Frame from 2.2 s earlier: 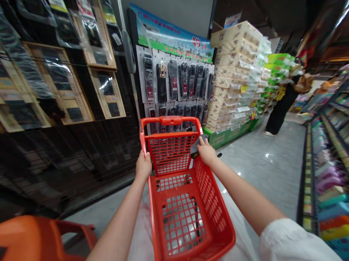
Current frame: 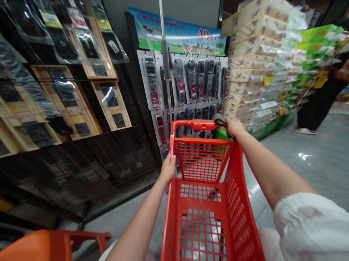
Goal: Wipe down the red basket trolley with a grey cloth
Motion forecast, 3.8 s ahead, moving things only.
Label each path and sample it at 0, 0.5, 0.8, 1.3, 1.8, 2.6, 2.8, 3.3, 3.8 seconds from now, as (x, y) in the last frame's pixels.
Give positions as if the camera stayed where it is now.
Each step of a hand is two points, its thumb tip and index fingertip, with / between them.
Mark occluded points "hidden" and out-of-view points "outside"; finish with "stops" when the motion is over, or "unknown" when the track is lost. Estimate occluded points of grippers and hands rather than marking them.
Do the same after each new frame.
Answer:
red basket trolley: (204, 188) (191, 184) (181, 173) (186, 171) (194, 181) (187, 176) (185, 175) (195, 180) (199, 178)
grey cloth with yellow backing: (221, 123) (228, 122) (227, 122) (241, 130) (251, 136) (247, 139) (246, 137) (258, 156) (243, 159)
left hand: (175, 155)/(178, 150) (198, 162)/(197, 154) (207, 187)/(203, 180) (189, 185)/(185, 191) (202, 197)/(192, 203) unknown
right hand: (226, 127)/(225, 122) (231, 126)/(232, 121) (231, 127)/(233, 123) (244, 136)/(247, 132) (257, 143)/(256, 141) (248, 138)/(240, 135) (244, 135)/(236, 134) (258, 157)/(257, 145) (240, 168)/(245, 154)

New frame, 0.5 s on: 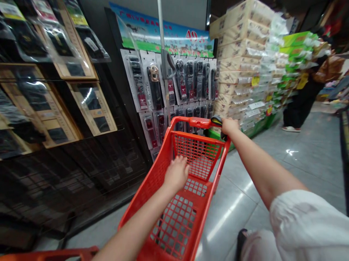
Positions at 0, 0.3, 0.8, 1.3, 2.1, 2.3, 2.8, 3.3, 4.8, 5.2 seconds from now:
red basket trolley: (183, 188) (172, 179) (176, 177) (183, 188) (175, 183) (174, 182) (184, 187) (188, 185) (186, 180) (188, 180)
grey cloth with yellow backing: (218, 123) (217, 124) (231, 132) (240, 138) (236, 141) (235, 140) (246, 158) (233, 162) (210, 180) (202, 186)
left hand: (188, 166)/(188, 158) (197, 193)/(193, 185) (179, 192)/(175, 198) (191, 205)/(181, 212) unknown
right hand: (221, 127)/(222, 123) (221, 129)/(223, 125) (234, 137)/(236, 134) (245, 145)/(245, 142) (236, 140)/(229, 137) (232, 137)/(225, 136) (246, 159)/(245, 147) (230, 171)/(234, 157) (207, 186)/(196, 178) (198, 194)/(188, 186)

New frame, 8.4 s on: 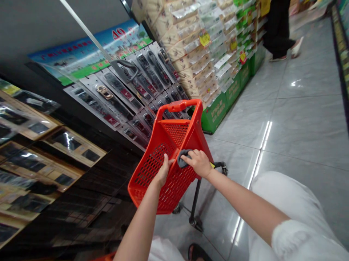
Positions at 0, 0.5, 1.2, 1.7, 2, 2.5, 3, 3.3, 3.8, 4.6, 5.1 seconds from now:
red basket trolley: (170, 157) (169, 159) (170, 158) (172, 157) (172, 157) (170, 160) (172, 157) (173, 155) stops
grey cloth with yellow backing: (186, 158) (200, 137) (200, 135) (193, 157) (191, 160) (200, 132) (200, 138) (206, 147) (212, 162) (206, 172) (202, 178)
left hand: (167, 153)/(184, 161) (175, 156)/(183, 157) (177, 156)/(185, 159) (178, 155)/(184, 157) (178, 155)/(185, 159) (176, 158)/(183, 160) (180, 155)/(187, 160) stops
right hand: (188, 160)/(180, 158) (202, 149)/(193, 135) (202, 147)/(193, 137) (194, 159)/(185, 157) (190, 163)/(181, 161) (202, 143)/(198, 131) (198, 149)/(198, 135) (202, 156)/(206, 142) (208, 161)/(208, 152) unknown

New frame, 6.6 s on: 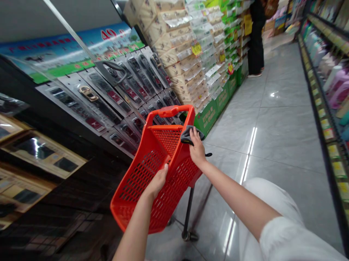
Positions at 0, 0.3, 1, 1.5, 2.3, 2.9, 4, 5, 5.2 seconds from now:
red basket trolley: (159, 168) (159, 168) (160, 165) (162, 164) (162, 163) (162, 163) (167, 159) stops
grey cloth with yellow backing: (191, 135) (188, 139) (184, 156) (189, 144) (197, 157) (189, 142) (199, 158) (197, 156) (190, 165)
left hand: (170, 163)/(178, 166) (160, 161)/(178, 168) (151, 165)/(175, 169) (159, 162)/(177, 160) (164, 161)/(177, 159) (167, 163)/(179, 163) (175, 163)/(180, 162) (176, 171)/(179, 166) (176, 168)/(180, 164)
right hand: (191, 143)/(189, 128) (188, 152)/(176, 142) (181, 168)/(168, 165) (194, 153)/(183, 142) (200, 150)/(195, 140) (195, 151)/(189, 139) (197, 161)/(198, 151) (189, 159)/(191, 152) (185, 171)/(188, 162)

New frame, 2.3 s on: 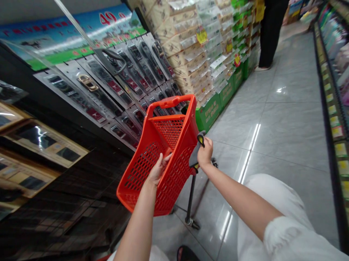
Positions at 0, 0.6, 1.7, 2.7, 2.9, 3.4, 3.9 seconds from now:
grey cloth with yellow backing: (197, 151) (191, 135) (200, 152) (198, 150) (190, 158) (189, 163) (187, 179)
left hand: (165, 153)/(178, 152) (167, 156)/(180, 156) (176, 156)/(181, 155) (176, 164)/(179, 159) (176, 161)/(180, 157) (178, 160)/(181, 156) (179, 161)/(182, 156)
right hand: (201, 144)/(196, 133) (196, 145)/(190, 133) (197, 155)/(199, 145) (190, 152)/(192, 146) (186, 164)/(189, 155) (185, 167)/(188, 159) (178, 187)/(183, 173)

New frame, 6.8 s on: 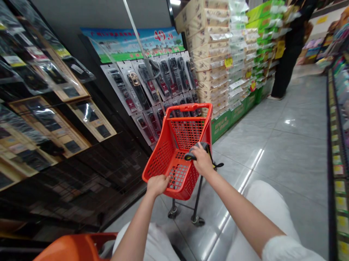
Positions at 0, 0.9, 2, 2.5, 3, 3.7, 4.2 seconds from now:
red basket trolley: (181, 151) (181, 158) (183, 153) (184, 152) (184, 151) (182, 153) (188, 162)
grey cloth with yellow backing: (200, 152) (193, 174) (204, 173) (205, 164) (209, 171) (202, 150) (210, 147)
left hand: (170, 176)/(167, 188) (168, 188)/(166, 199) (179, 187)/(177, 198) (178, 186)/(177, 197) (180, 184)/(178, 195) (184, 185)/(182, 194) (195, 210)/(182, 217)
right hand: (196, 162)/(187, 157) (195, 181)/(186, 175) (205, 176)/(202, 167) (203, 162)/(202, 157) (203, 169)/(202, 164) (203, 154)/(199, 150) (213, 151)/(207, 147)

